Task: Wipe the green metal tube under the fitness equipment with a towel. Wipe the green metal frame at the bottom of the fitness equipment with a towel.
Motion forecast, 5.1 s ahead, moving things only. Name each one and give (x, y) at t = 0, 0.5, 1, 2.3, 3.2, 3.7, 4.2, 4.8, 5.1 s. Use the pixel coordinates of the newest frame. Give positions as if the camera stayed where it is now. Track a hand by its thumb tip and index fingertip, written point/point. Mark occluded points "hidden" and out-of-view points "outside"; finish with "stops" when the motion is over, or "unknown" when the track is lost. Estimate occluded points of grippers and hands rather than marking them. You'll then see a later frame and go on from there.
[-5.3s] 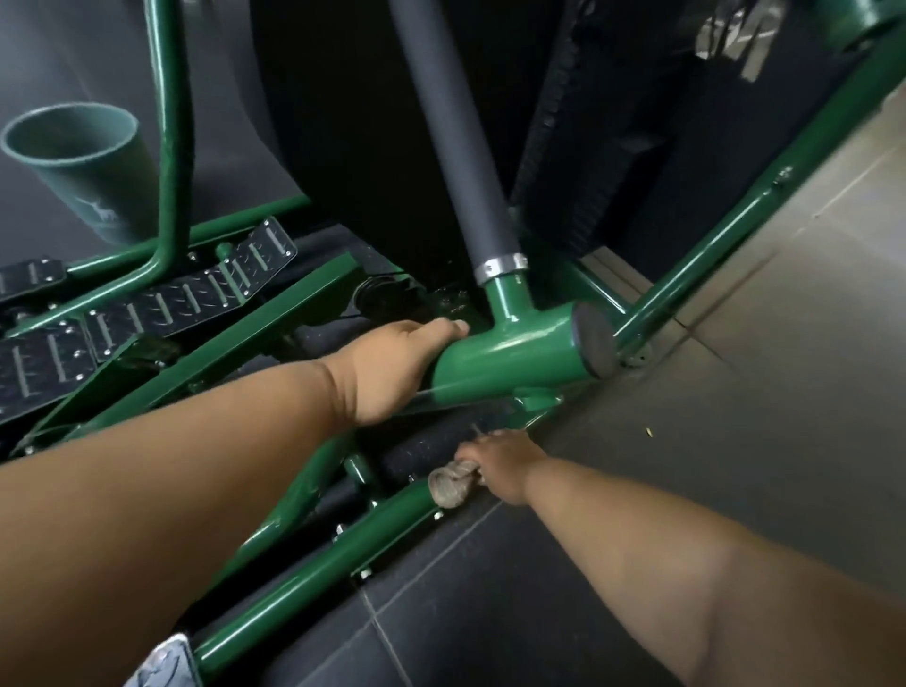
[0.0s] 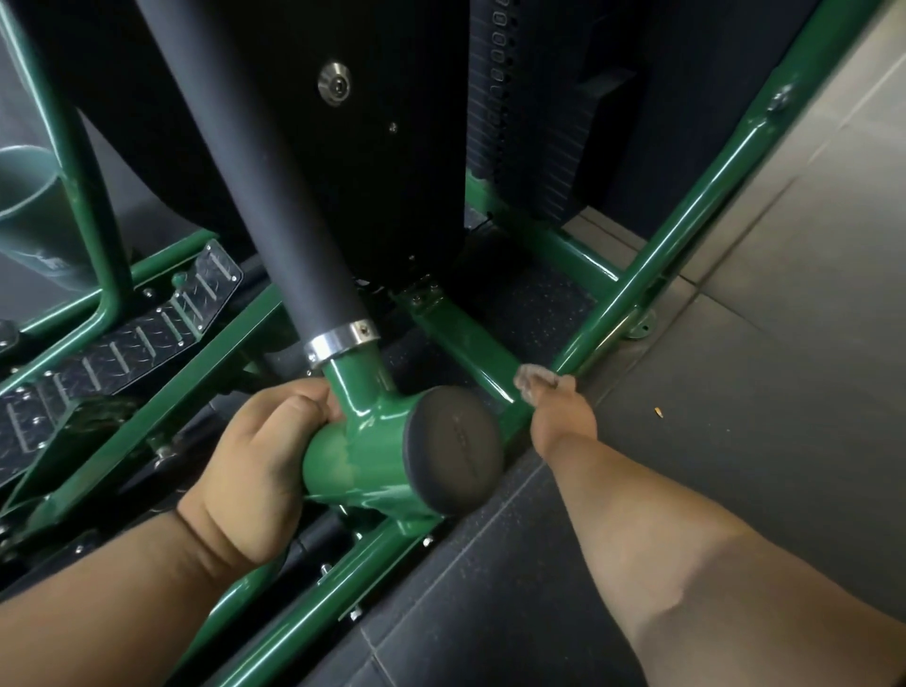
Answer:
small grey-beige towel: (535, 381) (547, 386) (524, 397) (777, 408) outside (768, 210) (746, 283) (605, 313) (571, 354)
left hand: (339, 410)/(358, 447) (371, 470)/(449, 389) unknown
right hand: (548, 408)/(533, 368) (560, 406)/(543, 377) (544, 422)/(518, 387) (812, 506)/(776, 384) outside (854, 255)/(742, 188) (819, 313)/(716, 270) (634, 334)/(596, 325) (602, 361)/(578, 367)

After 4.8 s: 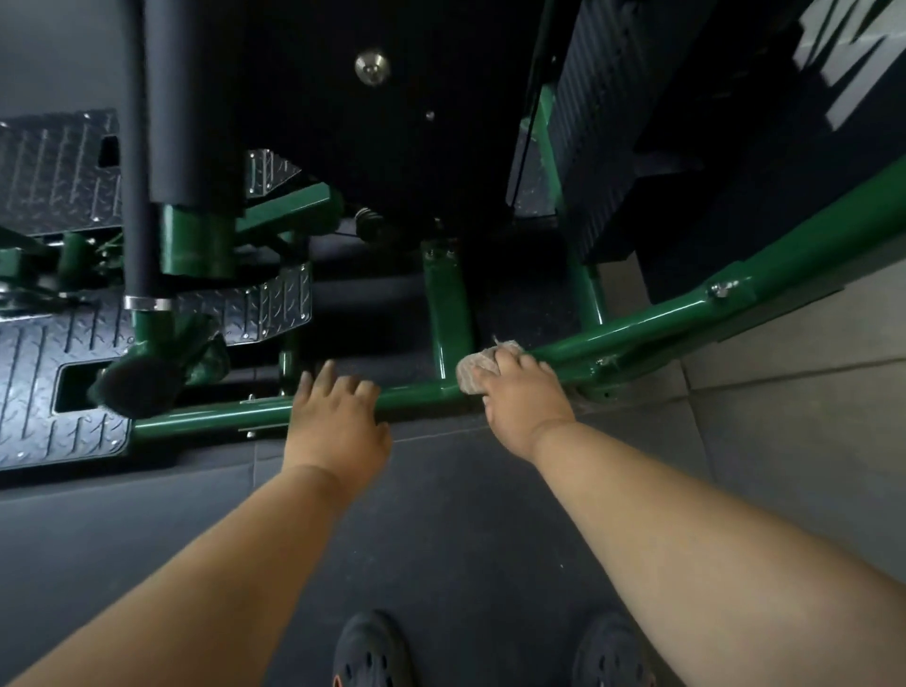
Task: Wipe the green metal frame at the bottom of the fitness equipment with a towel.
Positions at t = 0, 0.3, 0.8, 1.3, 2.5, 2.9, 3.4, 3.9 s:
small grey-beige towel: (486, 367) (471, 378) (445, 394) (514, 384) (607, 326) (508, 372) (560, 389) (525, 384)
left hand: (385, 419)/(371, 383) (401, 425)/(388, 390) (383, 398)/(389, 375) (386, 391)/(381, 382) (384, 394)/(384, 388) (381, 393)/(382, 386) (378, 394)/(385, 382) (377, 399)/(383, 389)
right hand: (488, 396)/(477, 370) (488, 398)/(470, 390) (459, 402)/(448, 379) (527, 383)/(513, 350) (619, 310)/(640, 302) (516, 365)/(527, 348) (561, 398)/(558, 384) (550, 360)/(524, 349)

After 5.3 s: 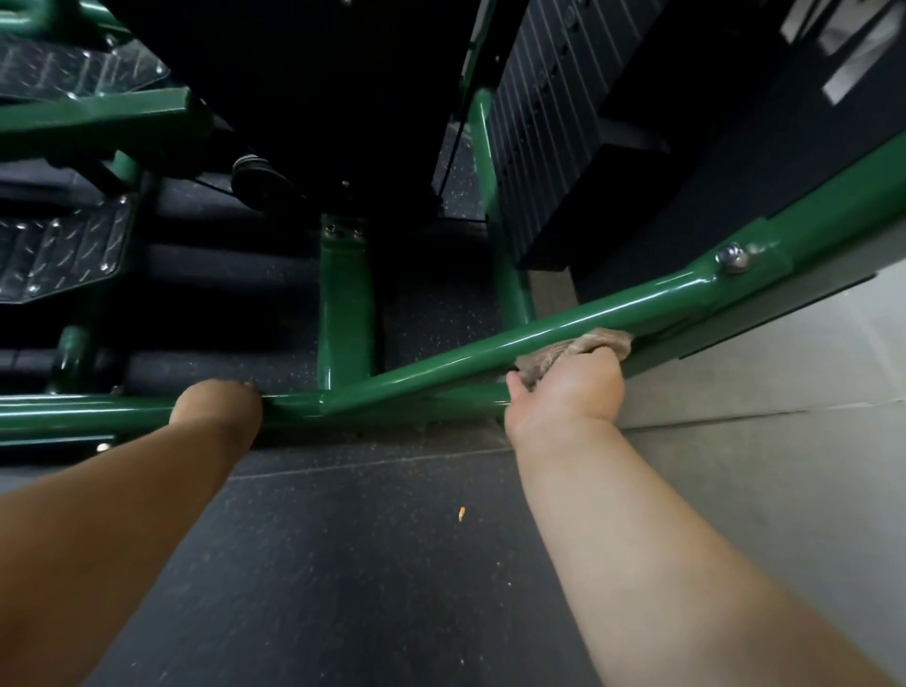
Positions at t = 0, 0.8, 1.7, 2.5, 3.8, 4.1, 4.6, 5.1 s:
small grey-beige towel: (569, 354) (345, 405) (354, 398) (517, 350) (595, 331) (605, 326) (536, 345) (512, 354)
left hand: (231, 397)/(230, 401) (236, 410)/(239, 404) (216, 413)/(231, 411) (240, 387)/(221, 411) (229, 399)/(232, 379) (226, 404)/(233, 367) (249, 412)/(249, 392) (305, 441)/(315, 377)
right hand: (575, 353)/(570, 341) (346, 436)/(360, 416) (387, 402)/(373, 377) (568, 348)/(546, 321) (658, 327)/(624, 267) (630, 323)/(636, 290) (558, 342)/(564, 338) (541, 353)/(526, 329)

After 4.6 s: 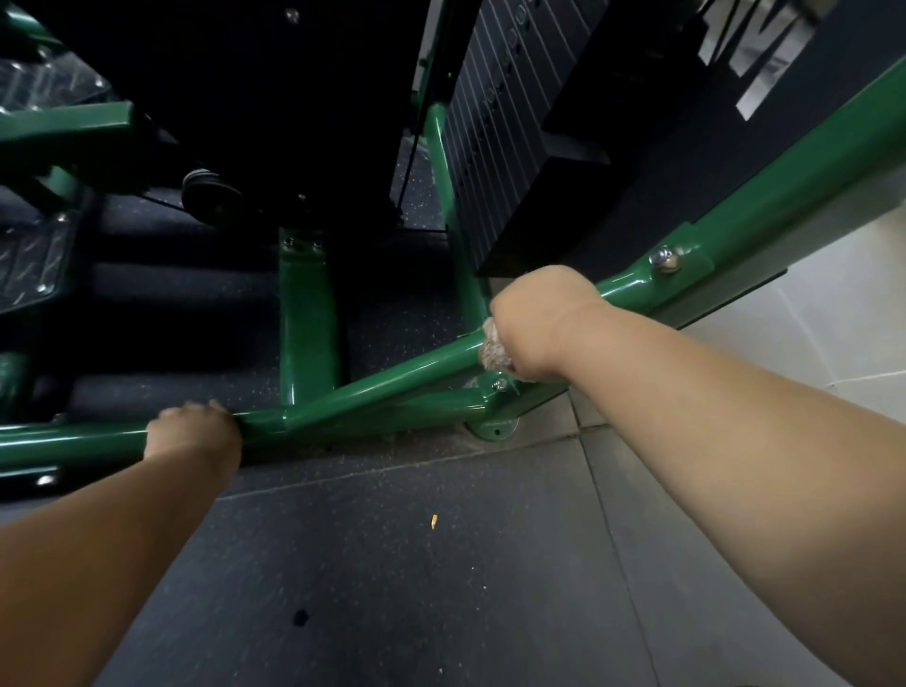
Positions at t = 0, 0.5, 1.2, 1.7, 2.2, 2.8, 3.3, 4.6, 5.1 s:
small grey-beige towel: (495, 348) (473, 358) (423, 374) (478, 355) (376, 393) (462, 431) (506, 374) (375, 424) (530, 363)
left hand: (208, 432)/(207, 411) (269, 458)/(277, 392) (288, 457)/(281, 392) (281, 462)/(283, 389) (259, 469)/(279, 393) (265, 464)/(279, 393) (267, 469)/(277, 398) (270, 470)/(283, 397) (260, 471)/(278, 395)
right hand: (515, 344)/(522, 340) (501, 356)/(485, 333) (441, 363)/(442, 351) (465, 362)/(492, 366) (390, 389)/(386, 377) (456, 397)/(463, 408) (537, 351)/(503, 324) (391, 410)/(382, 403) (558, 359)/(539, 329)

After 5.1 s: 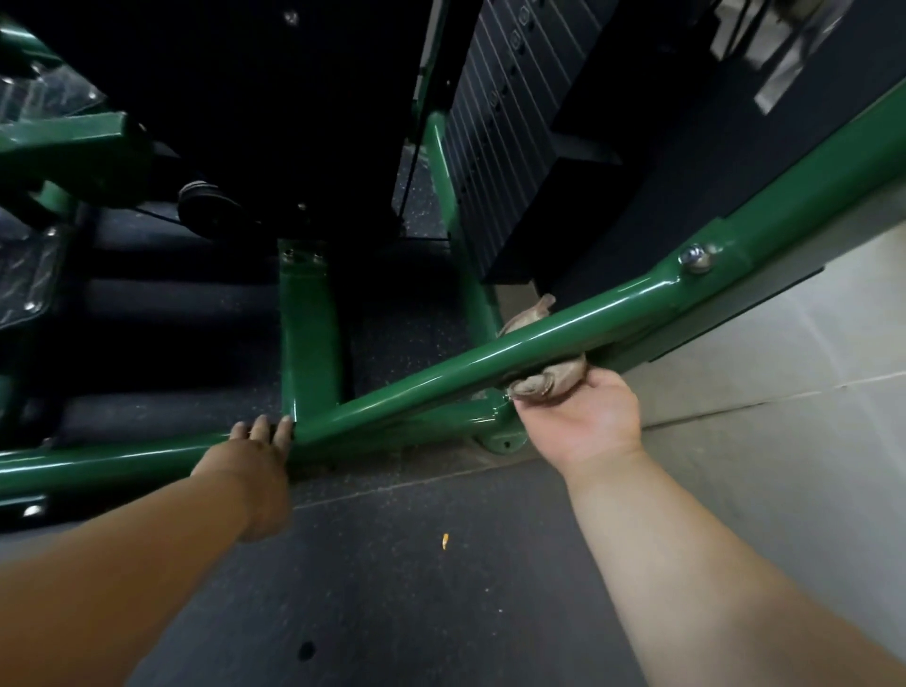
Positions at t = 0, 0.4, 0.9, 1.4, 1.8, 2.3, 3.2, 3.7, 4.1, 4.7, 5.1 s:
small grey-beige towel: (545, 373) (539, 385) (545, 386) (543, 380) (564, 385) (573, 387) (561, 395) (548, 378) (576, 269) (560, 385) (558, 385)
left hand: (261, 494)/(279, 413) (266, 488)/(279, 412) (319, 464)/(297, 401) (523, 380)/(511, 337) (518, 378)/(506, 336) (511, 384)/(508, 339) (529, 338)/(521, 349) (536, 329)/(544, 366) (549, 277)/(566, 283) (532, 365)/(535, 378) (540, 304)/(555, 343)
right hand: (575, 368)/(553, 336) (536, 386)/(538, 360) (553, 375)/(552, 350) (548, 358)/(542, 354) (593, 360)/(589, 358) (603, 343)/(599, 358) (566, 396)/(573, 391) (549, 372)/(551, 363) (641, 345)/(626, 363) (621, 351)/(624, 365) (615, 352)/(622, 366)

